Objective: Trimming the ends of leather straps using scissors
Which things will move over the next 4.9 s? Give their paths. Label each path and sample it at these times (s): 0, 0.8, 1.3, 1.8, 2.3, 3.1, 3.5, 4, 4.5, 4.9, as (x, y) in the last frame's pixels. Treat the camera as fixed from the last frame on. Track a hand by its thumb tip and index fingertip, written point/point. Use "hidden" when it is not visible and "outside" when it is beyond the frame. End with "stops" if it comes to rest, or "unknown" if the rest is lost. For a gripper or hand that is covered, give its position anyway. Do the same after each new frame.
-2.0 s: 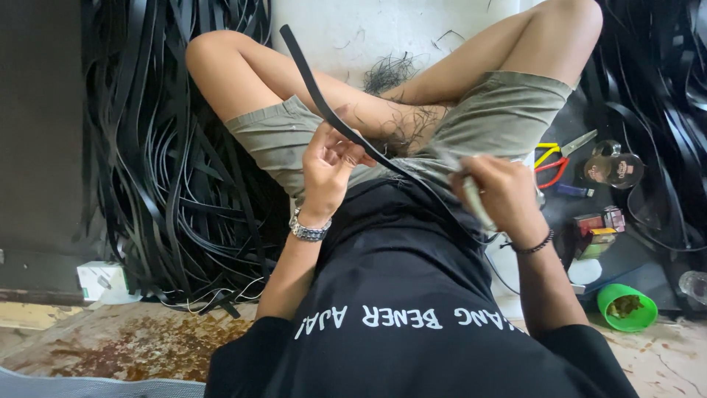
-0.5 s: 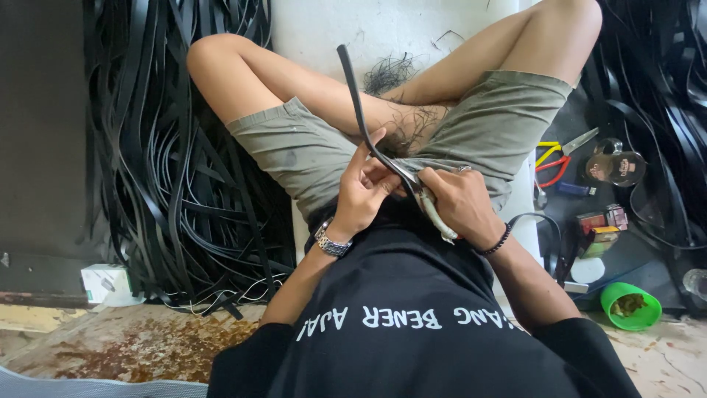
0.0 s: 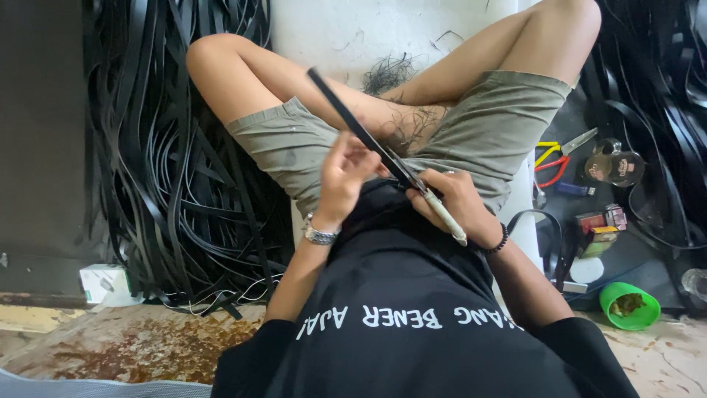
long black leather strap: (381, 151) (369, 142) (371, 143) (373, 152) (369, 152) (387, 165) (392, 170) (391, 170) (399, 191) (401, 194)
left hand: (374, 155)/(372, 135) (382, 157)/(360, 121) (391, 166)/(371, 125) (362, 149)/(342, 115) (368, 155)/(353, 126) (382, 163)/(369, 128) (382, 165)/(356, 123) (372, 152)/(365, 129) (375, 158)/(361, 147) (379, 159)/(365, 149)
right hand: (409, 194)/(418, 192) (414, 185)/(418, 183) (422, 176)/(426, 184) (420, 182)/(426, 189) (413, 189)/(425, 190) (419, 179)/(420, 185) (418, 178)/(424, 173) (406, 192)/(417, 192) (407, 193)/(417, 186) (412, 189)/(422, 187)

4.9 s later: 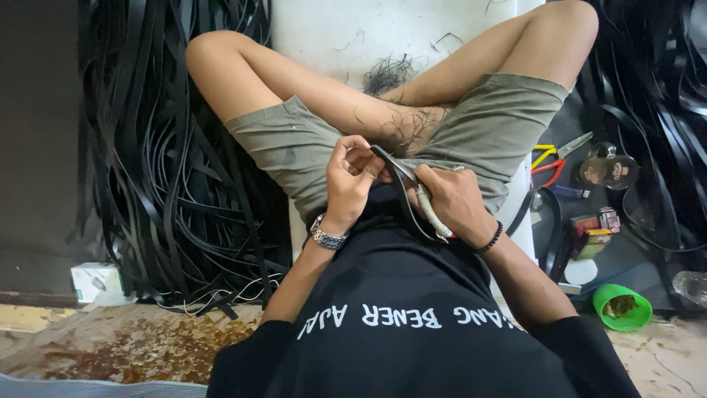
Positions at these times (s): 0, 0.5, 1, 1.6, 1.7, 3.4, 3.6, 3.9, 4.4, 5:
long black leather strap: (402, 193) (406, 205) (412, 211) (395, 173) (390, 166) (355, 125) (365, 119) (364, 84) (372, 102) (376, 103)
scissors with red, white-wrapped handles: (421, 192) (420, 189) (451, 170) (474, 160) stops
left hand: (381, 158)/(367, 148) (384, 161)/(371, 150) (382, 162)/(375, 139) (347, 137)/(344, 121) (324, 127)/(319, 112) (280, 135)/(277, 129) (250, 151)/(248, 146) (292, 154)/(285, 155) (383, 166)/(380, 158) (376, 164)/(359, 134)
right hand: (413, 189)/(423, 187) (413, 184)/(424, 183) (437, 171)/(457, 160) (434, 204)/(421, 192) (438, 207)/(429, 198) unknown

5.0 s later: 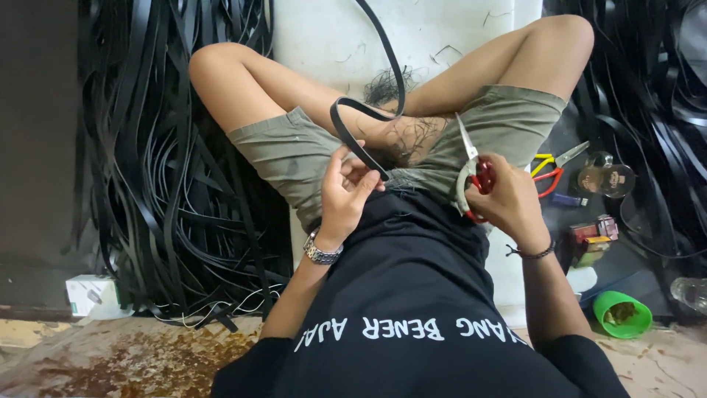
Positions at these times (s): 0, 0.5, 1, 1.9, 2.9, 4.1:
scissors with red, white-wrapped handles: (473, 171) (432, 214) (429, 215) (440, 201) (429, 214) (428, 213)
left hand: (377, 173)/(360, 143) (387, 178)/(370, 145) (392, 184)/(374, 150) (402, 192)/(383, 154) (386, 176)/(366, 141) (391, 182)/(372, 147)
right hand: (469, 188)/(480, 158) (410, 223)/(421, 194) (412, 216)/(424, 205) (418, 204)/(422, 195) (422, 217)/(422, 203) (415, 215)/(418, 201)

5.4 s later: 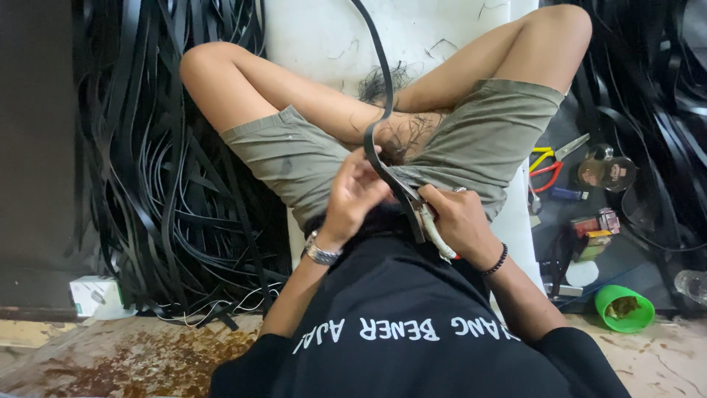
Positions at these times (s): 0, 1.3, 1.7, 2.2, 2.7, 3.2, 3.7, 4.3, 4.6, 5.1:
long black leather strap: (376, 124) (360, 131) (365, 136) (341, 139) (351, 138) (355, 139) (364, 137) (347, 142) (358, 140) (363, 138)
scissors with red, white-wrapped handles: (425, 216) (421, 211) (433, 199) (449, 192) (423, 206) (421, 204) (439, 188) (453, 216) (426, 207) (424, 206)
left hand: (385, 181)/(375, 148) (389, 185)/(369, 153) (394, 189)/(375, 154) (360, 165)/(339, 133) (382, 175)/(357, 146) (387, 181)/(364, 149) (393, 175)/(369, 140) (368, 166)/(341, 133) (386, 176)/(360, 144) (394, 184)/(371, 150)
right hand: (421, 208)/(426, 207) (414, 208)/(420, 203) (412, 200)/(421, 201) (427, 197)/(436, 195) (412, 202)/(422, 197) (419, 190)/(423, 196) (417, 187)/(424, 189) (438, 216)/(443, 207) (416, 207)/(423, 199) (420, 195)/(427, 199)

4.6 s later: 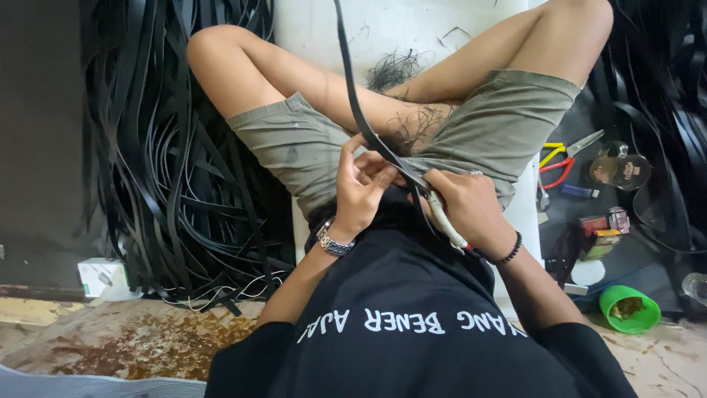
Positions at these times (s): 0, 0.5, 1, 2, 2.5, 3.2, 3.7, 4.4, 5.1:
long black leather strap: (367, 130) (371, 128) (381, 128) (369, 126) (373, 129) (372, 133) (362, 135) (365, 135) (373, 137)
scissors with red, white-wrapped handles: (433, 201) (431, 200) (446, 190) (433, 206) (431, 202) (449, 196) (459, 193) (431, 206) (449, 192)
left hand: (394, 168)/(368, 135) (402, 176)/(380, 141) (404, 180)/(385, 141) (387, 166)/(369, 134) (395, 174)/(376, 137) (396, 177)/(376, 139) (370, 151)/(356, 122) (389, 168)/(369, 141) (402, 182)/(384, 146)

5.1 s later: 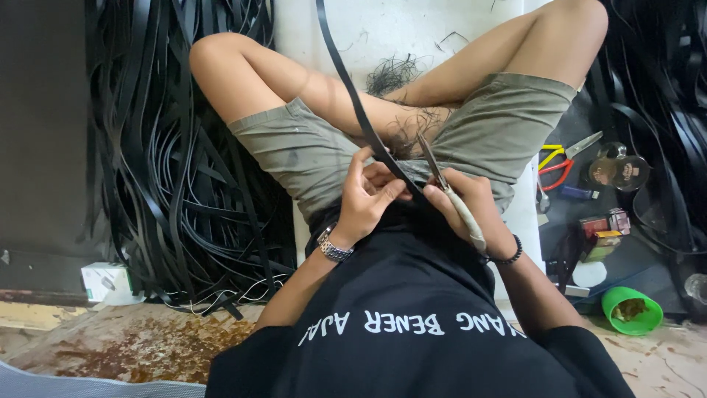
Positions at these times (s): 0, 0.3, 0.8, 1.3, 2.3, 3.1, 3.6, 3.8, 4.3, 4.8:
scissors with red, white-wrapped handles: (449, 192) (441, 207) (435, 207) (430, 204) (443, 207) (430, 205) (428, 204) (438, 193) (454, 189) (429, 199)
left hand: (402, 183)/(384, 148) (385, 165)/(376, 136) (385, 162)/(367, 132) (399, 176)/(382, 145) (386, 162)/(378, 135) (397, 170)/(378, 142) (395, 174)/(378, 149) (397, 178)/(379, 150) (374, 149)/(361, 122) (387, 161)/(371, 138)
right hand: (426, 190)/(432, 195) (421, 203)/(427, 203) (422, 205)/(430, 196) (429, 188)/(431, 195) (423, 204)/(428, 202) (430, 191)/(433, 196) (431, 190)/(432, 196) (422, 189)/(434, 193) (427, 189)/(439, 197) (418, 197)/(427, 187)

